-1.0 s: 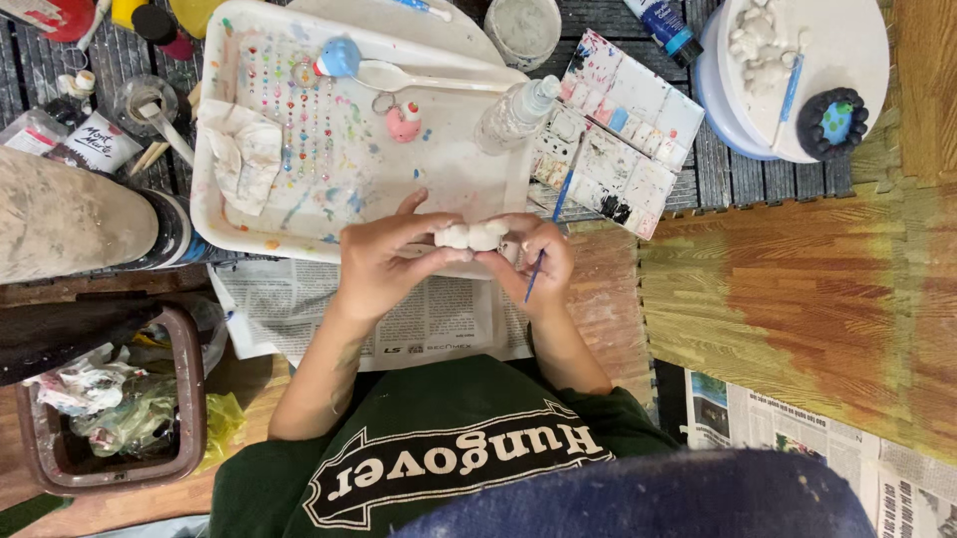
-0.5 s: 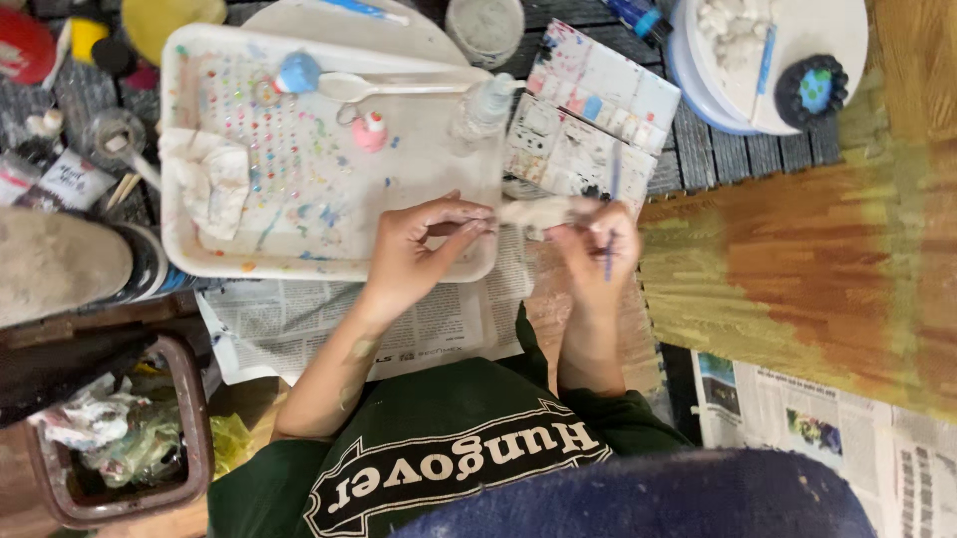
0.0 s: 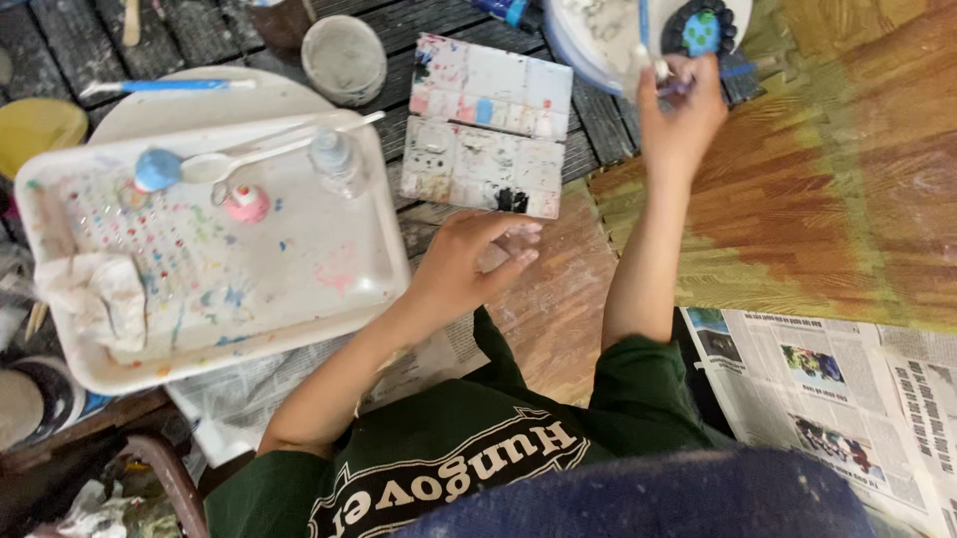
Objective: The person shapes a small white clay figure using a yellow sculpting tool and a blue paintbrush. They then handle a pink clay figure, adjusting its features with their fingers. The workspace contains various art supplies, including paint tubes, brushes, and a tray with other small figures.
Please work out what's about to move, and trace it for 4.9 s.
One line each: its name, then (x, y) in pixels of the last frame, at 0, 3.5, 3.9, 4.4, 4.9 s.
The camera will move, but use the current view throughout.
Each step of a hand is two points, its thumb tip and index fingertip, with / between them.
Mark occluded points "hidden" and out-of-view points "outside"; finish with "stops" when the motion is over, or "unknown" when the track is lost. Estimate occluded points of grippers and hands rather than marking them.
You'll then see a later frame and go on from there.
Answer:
white clay figure: (655, 69) (580, 64) stops
tall clay-smeared plastic container: (15, 407) outside outside outside outside
paint-stained white plastic tray: (217, 247) (217, 247) (217, 247) (281, 223) (276, 218)
left hand: (529, 258)/(534, 224) outside outside (228, 295)/(203, 277) (280, 266)/(242, 224)
right hand: (649, 71)/(677, 82) outside (351, 184)/(349, 142) (395, 197)/(416, 132) (405, 193)/(421, 140)

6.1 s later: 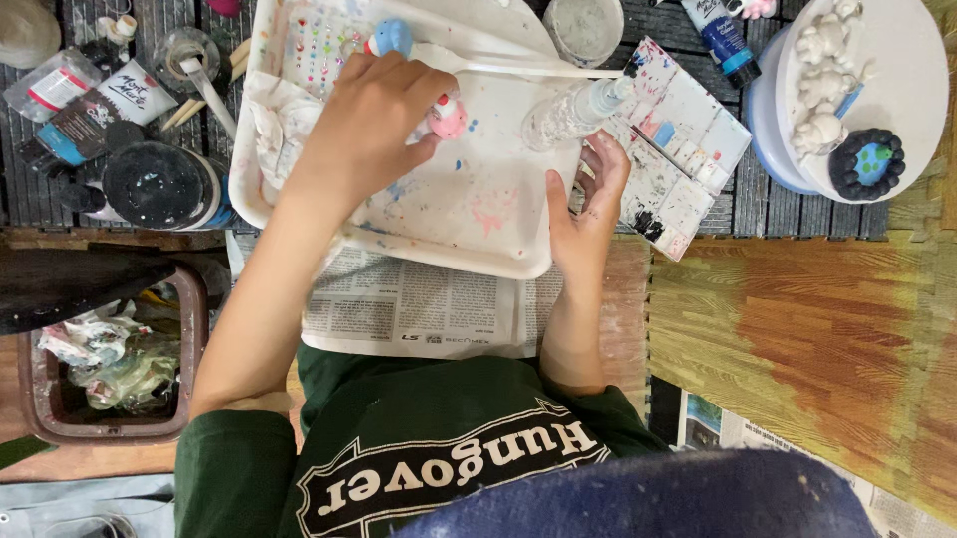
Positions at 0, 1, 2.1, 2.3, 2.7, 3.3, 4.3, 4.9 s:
pink clay figure keychain: (446, 117) (465, 195) (449, 189) (452, 188) (448, 191) (450, 192) (449, 187) (451, 184)
left hand: (430, 132)/(446, 93) (453, 213)/(446, 180) (454, 208)/(434, 166) (455, 212)/(436, 167) (454, 216)/(431, 169) (456, 215)/(433, 169) (453, 216)/(423, 171) (452, 209)/(423, 172)
right hand: (552, 175)/(600, 133) (486, 227)/(501, 190) (529, 228)/(577, 207) (503, 256)/(540, 252) (485, 252)/(512, 251) (514, 275)/(541, 267) (498, 262)/(520, 249) (493, 253)/(511, 240)

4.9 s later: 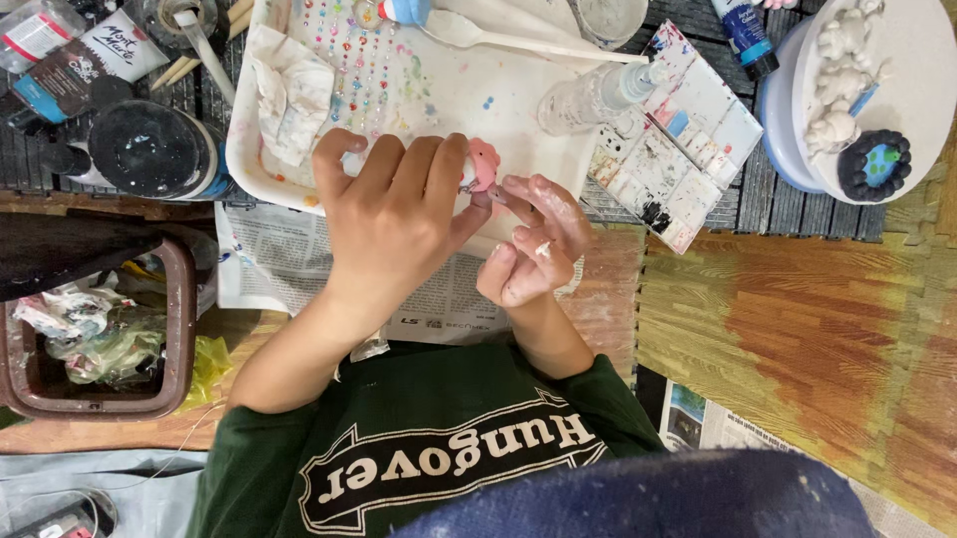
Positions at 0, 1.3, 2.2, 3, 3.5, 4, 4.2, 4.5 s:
pink clay figure keychain: (478, 164) (480, 164) (479, 184) (492, 172) (488, 182) (495, 189) stops
left hand: (470, 191)/(445, 150) (467, 184)/(445, 149) (474, 214)/(480, 128) (463, 201)/(451, 173) (455, 200)/(451, 174) (453, 214)/(449, 202) (468, 220)/(463, 200) (465, 224)/(467, 207)
right hand: (510, 239)/(533, 227) (529, 228)/(567, 214) (507, 196)/(498, 161) (515, 189)/(508, 147) (507, 197)/(507, 158) (523, 199)/(502, 163) stops

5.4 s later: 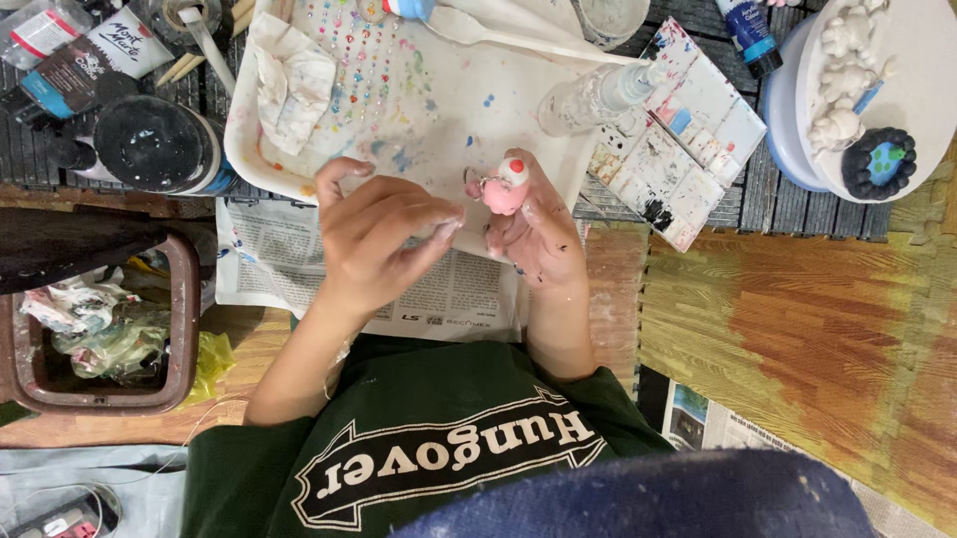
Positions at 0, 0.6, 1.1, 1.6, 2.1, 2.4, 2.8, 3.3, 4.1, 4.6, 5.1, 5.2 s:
pink clay figure keychain: (505, 187) (521, 208) (525, 194) (518, 174) (508, 176) (508, 180) (509, 178) (509, 184) (502, 190) (499, 191) (470, 190) (465, 190)
crumpled white tissue: (293, 82) (296, 103) (275, 107) stops
left hand: (448, 215)/(437, 223) (279, 140)/(272, 118) (250, 145)/(237, 130) (321, 148)/(281, 127) (483, 204)/(461, 185) (470, 202)/(452, 176) (475, 215)/(476, 194) (469, 211)/(467, 200) (475, 212)/(461, 189) (480, 228)/(468, 166) (473, 210)/(458, 159) (472, 208)/(455, 159)
right hand: (534, 200)/(509, 153) (540, 213)/(519, 173) (548, 203)/(525, 160) (543, 189)/(521, 142) (535, 196)/(509, 146) (533, 198)/(521, 150) (527, 196)/(533, 151) (536, 201)/(514, 154) (528, 206)/(510, 156) (528, 202)/(498, 156) (496, 198)/(484, 163) (492, 200)/(484, 161)

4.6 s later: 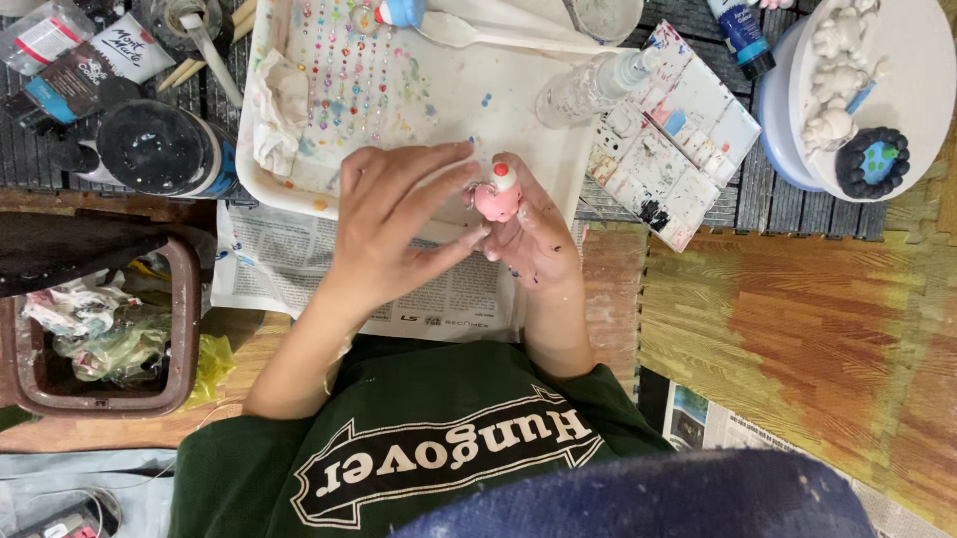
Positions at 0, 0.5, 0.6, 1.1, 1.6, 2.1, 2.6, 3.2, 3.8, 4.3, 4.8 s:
pink clay figure keychain: (498, 193) (469, 191) (465, 191) (459, 182) (464, 184) (465, 185) (476, 179) (501, 151) (487, 150) (480, 129) (480, 96)
left hand: (478, 230)/(466, 168) (472, 211)/(456, 161) (470, 209)/(453, 160) (464, 204)/(443, 149) (463, 202)/(444, 150) (470, 200)/(446, 152) (465, 211)/(439, 149) (457, 168)/(455, 119) (476, 128)/(471, 78) (481, 126)/(476, 75) (477, 105)/(473, 53)
right hand: (527, 204)/(497, 158) (494, 200)/(482, 165) (491, 202)/(482, 162) (466, 212)/(498, 155) (475, 210)/(496, 154) (478, 210)/(495, 156) (487, 207)/(504, 153) (516, 178)/(520, 134) (494, 174)/(499, 124) (478, 155)/(490, 102) (480, 126)/(495, 45)

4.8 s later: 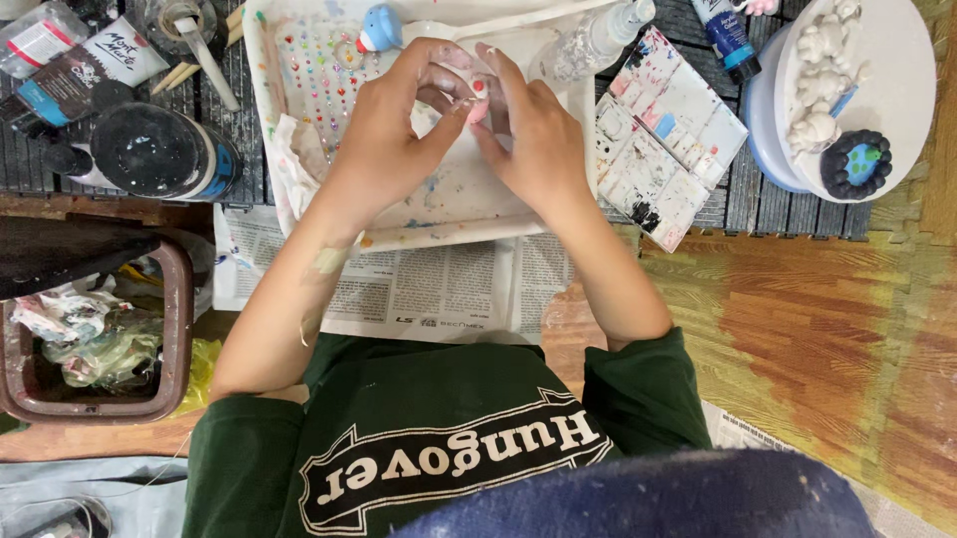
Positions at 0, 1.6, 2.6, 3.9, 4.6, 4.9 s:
crumpled white tissue: (296, 164) (296, 164) (296, 164) (335, 176) (308, 141) (308, 141)
small magenta paint bottle with black cap: hidden hidden (509, 219) (492, 206) (491, 270) (500, 278)
left hand: (473, 108)/(468, 58) outside (496, 250)/(503, 189) (332, 184)/(311, 184) (503, 296)/(491, 260) (505, 305)/(497, 279)
right hand: (476, 130)/(490, 50) (431, 209)/(400, 199) (537, 210)/(512, 189) (498, 226)/(509, 189) (496, 258)/(507, 244) (499, 270)/(512, 250)

